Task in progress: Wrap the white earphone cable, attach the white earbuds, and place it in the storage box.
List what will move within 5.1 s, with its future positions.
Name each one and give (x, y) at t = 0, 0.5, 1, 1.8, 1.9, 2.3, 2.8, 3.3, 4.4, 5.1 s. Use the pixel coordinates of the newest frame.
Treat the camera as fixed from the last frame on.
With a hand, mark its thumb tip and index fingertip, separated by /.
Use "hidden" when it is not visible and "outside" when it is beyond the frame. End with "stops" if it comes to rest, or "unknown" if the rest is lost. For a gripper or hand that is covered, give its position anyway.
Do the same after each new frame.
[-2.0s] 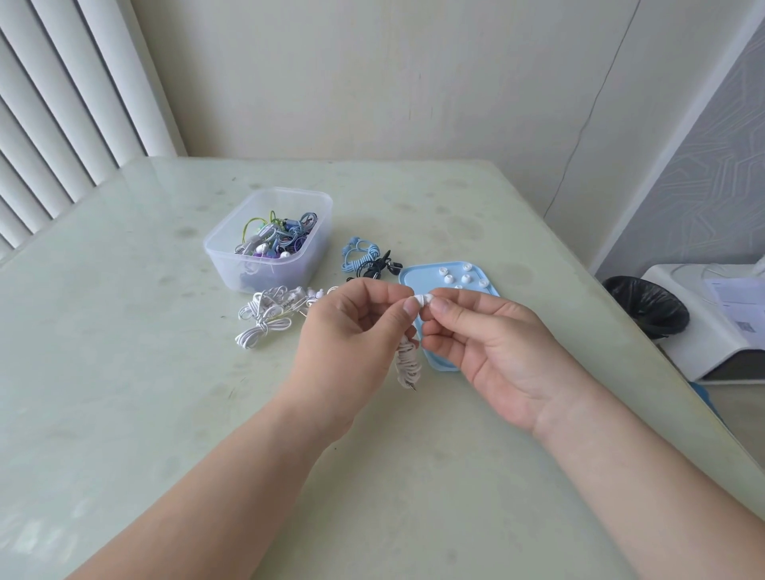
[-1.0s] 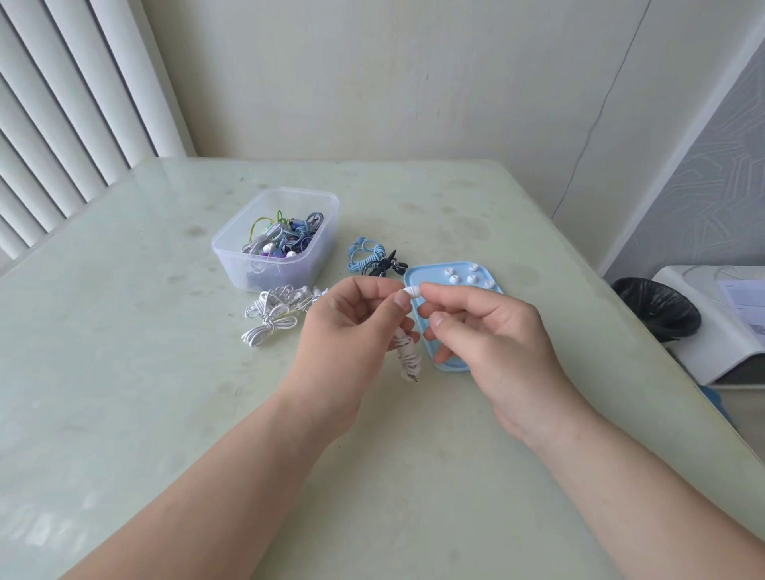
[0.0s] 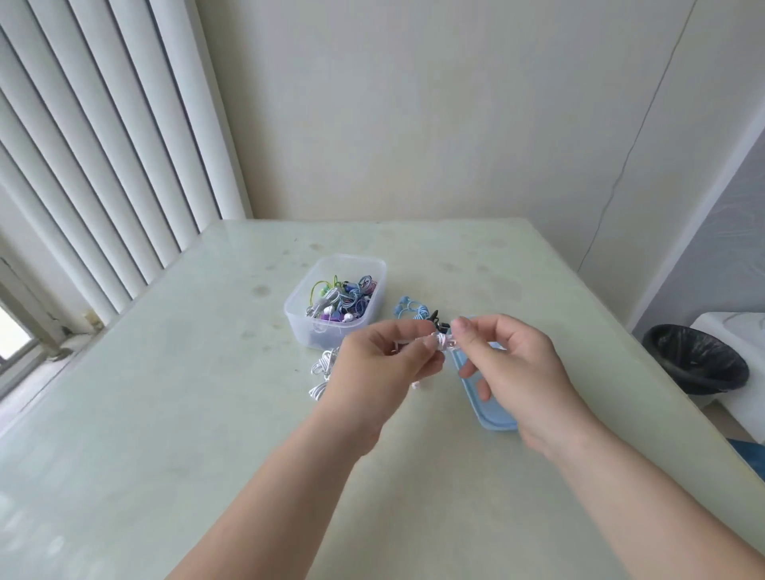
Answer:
white coiled earphones: (440, 342) (361, 268) (354, 275) stops
white bundled earphones: (398, 354) (398, 354) (398, 354) (423, 348) (430, 347) (434, 374) (433, 395) (440, 392) (445, 403) (472, 414)
left hand: (430, 343)/(435, 335) (362, 263)/(359, 256) (331, 281)/(347, 281) (423, 363)/(433, 327) (427, 360)/(434, 332) (446, 380)/(452, 348) (449, 387)/(436, 374) (456, 357)/(447, 375) (439, 372)/(437, 355) (475, 372)/(476, 365)
right hand: (460, 319)/(457, 333) (396, 282)/(392, 288) (417, 314)/(405, 313) (422, 351)/(418, 344) (428, 351)/(427, 343) (458, 356)/(456, 347) (453, 382)/(443, 373) (461, 374)/(456, 346) (465, 381)/(465, 367) (554, 337)/(539, 335)

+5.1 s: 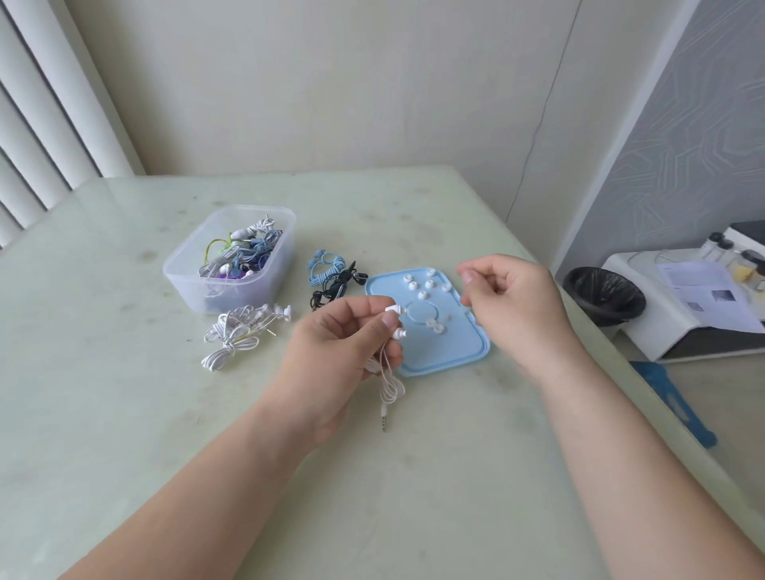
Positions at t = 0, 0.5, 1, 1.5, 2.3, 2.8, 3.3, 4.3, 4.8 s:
small white ear tip: hidden (463, 306) (405, 309) (401, 311) (388, 308) stops
small white ear tip: hidden hidden hidden hidden hidden hidden (440, 308) (401, 320) (400, 318)
left hand: (391, 320)/(392, 313) (394, 328)/(395, 319) (381, 323)/(385, 307) (385, 325)/(389, 314) (375, 318)/(379, 313) (375, 318)/(379, 312) (382, 326)/(380, 310) (381, 328)/(380, 308) (387, 331)/(379, 308)
right hand: (472, 277)/(457, 276) (472, 309)/(465, 315) (408, 319)/(403, 305) (407, 320)/(407, 306) (393, 317)/(392, 309) (401, 307)/(390, 309) (454, 309)/(440, 316) (408, 324)/(410, 317) (402, 330)/(398, 310)

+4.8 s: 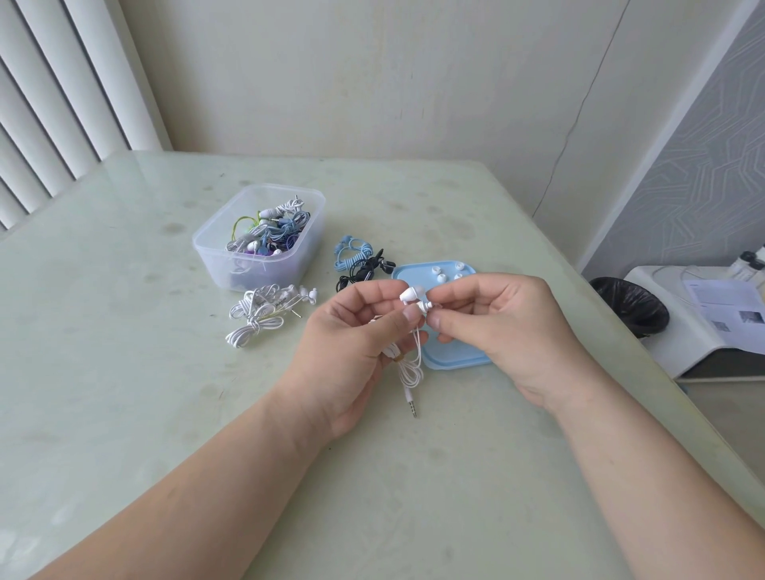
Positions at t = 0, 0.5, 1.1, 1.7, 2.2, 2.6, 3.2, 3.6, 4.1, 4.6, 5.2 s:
white bundled earphones: (410, 355) (408, 354) (405, 350) (407, 353) (380, 323) (410, 319) (255, 219) (278, 217) (275, 229) (272, 240) (272, 240)
white bow-tied earphones: (253, 325) (253, 325) (253, 325) (253, 325) (253, 325) (253, 325) (253, 325) (253, 325) (253, 325) (263, 297) (337, 308)
small white ear tip: (430, 307) (428, 304) (415, 296) (420, 298) (376, 267) hidden hidden hidden hidden hidden hidden
left hand: (417, 319)/(409, 295) (415, 316)/(407, 293) (406, 306)/(400, 289) (411, 311)/(405, 291) (369, 284)/(369, 259) (405, 310)/(419, 313) (255, 232)/(264, 231) (269, 226)/(279, 208) (265, 217)/(267, 227) (245, 295)/(245, 303) (371, 324)/(381, 297)
right hand: (431, 320)/(429, 299) (431, 310)/(431, 300) (424, 309)/(420, 292) (431, 300)/(421, 293) (382, 343)/(379, 330) (415, 306)/(416, 296) (372, 254)/(361, 253) (340, 237)/(331, 241) (333, 249)/(328, 257) (373, 278)/(364, 291) (365, 309)/(354, 274)

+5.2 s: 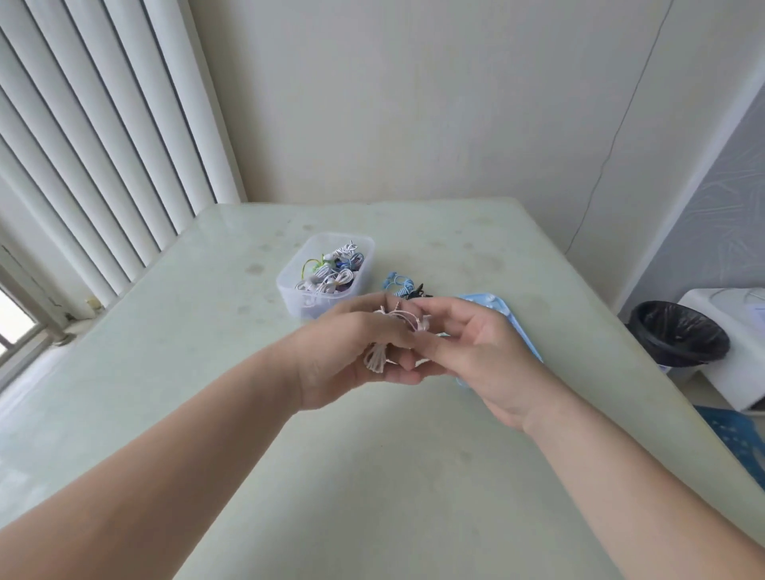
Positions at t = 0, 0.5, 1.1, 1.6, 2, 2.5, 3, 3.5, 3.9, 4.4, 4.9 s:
white bow-tied earphones: (392, 337) (428, 327) (451, 347) (438, 347) (428, 366) (424, 370) (424, 372) stops
small translucent ear tip: hidden hidden hidden hidden (496, 348) (496, 346) (477, 335) (460, 330) (456, 330) (450, 332) (449, 334)
left hand: (417, 350)/(424, 329) (448, 317)/(457, 314) (453, 353)/(460, 348) (442, 328)/(440, 326) (437, 330)/(437, 334) (437, 337)/(438, 327) (441, 337)/(446, 333) (446, 342)/(449, 338) (445, 339)/(447, 338) (443, 336)/(446, 339) (456, 346)/(445, 340)
right hand: (412, 338)/(404, 312) (459, 329)/(456, 327) (465, 344)/(459, 345) (463, 338)/(462, 340) (498, 302)/(492, 321) (497, 344)/(499, 355) (481, 340)/(486, 343) (469, 337)/(464, 331) (466, 341)/(460, 335) (457, 338)/(456, 331) (459, 337)/(456, 333)

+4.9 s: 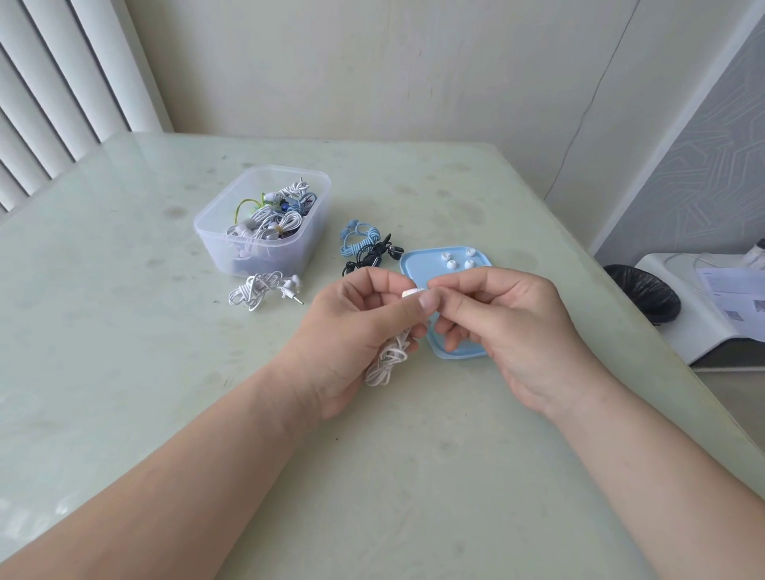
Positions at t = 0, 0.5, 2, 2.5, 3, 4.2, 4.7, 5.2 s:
white bow-tied earphones: (392, 349) (387, 344) (408, 352) (415, 352) (416, 351) (410, 348) (406, 336) (411, 316)
small translucent ear tip: hidden (469, 303) (437, 302) (441, 292) (442, 291) (430, 287) (404, 266) hidden
left hand: (434, 307)/(419, 299) (408, 292)/(419, 281) (419, 296)/(425, 295) (412, 293)/(418, 291) (417, 300)/(421, 296) (413, 291)/(416, 292) (395, 277)/(406, 267) (418, 290)/(426, 300)
right hand: (436, 296)/(432, 291) (467, 309)/(463, 305) (443, 306)/(441, 295) (443, 303)/(436, 289) (445, 308)/(445, 296) (440, 294)/(433, 282) (406, 338)/(411, 296) (424, 297)/(434, 277)

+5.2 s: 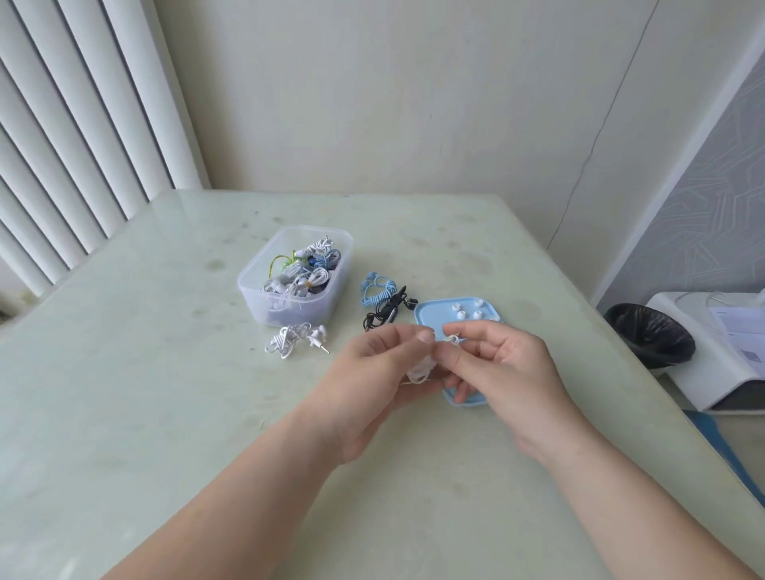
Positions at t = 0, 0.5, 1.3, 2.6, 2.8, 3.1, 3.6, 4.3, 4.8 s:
white bow-tied earphones: (424, 365) (290, 238) hidden (276, 269) stops
white loosely bundled earphones: (296, 340) (296, 340) (296, 340) (410, 349) (414, 349) (410, 351) (416, 357) stops
small white ear tip: hidden hidden hidden hidden hidden hidden (493, 310) (443, 324) (440, 324)
left hand: (430, 341)/(437, 349) (305, 235)/(306, 229) (288, 249)/(302, 246) (424, 329)/(426, 318) (423, 316)/(425, 316) (419, 323)/(427, 321) (422, 330)/(431, 324) (424, 329)/(424, 330) (424, 330)/(424, 334)
right hand: (436, 348)/(444, 328) (372, 243)/(361, 261) (353, 281)/(345, 288) (429, 327)/(424, 320) (436, 326)/(425, 320) (513, 296)/(504, 289) (502, 316)/(498, 329) (449, 331)/(445, 323) (444, 333)/(442, 326)

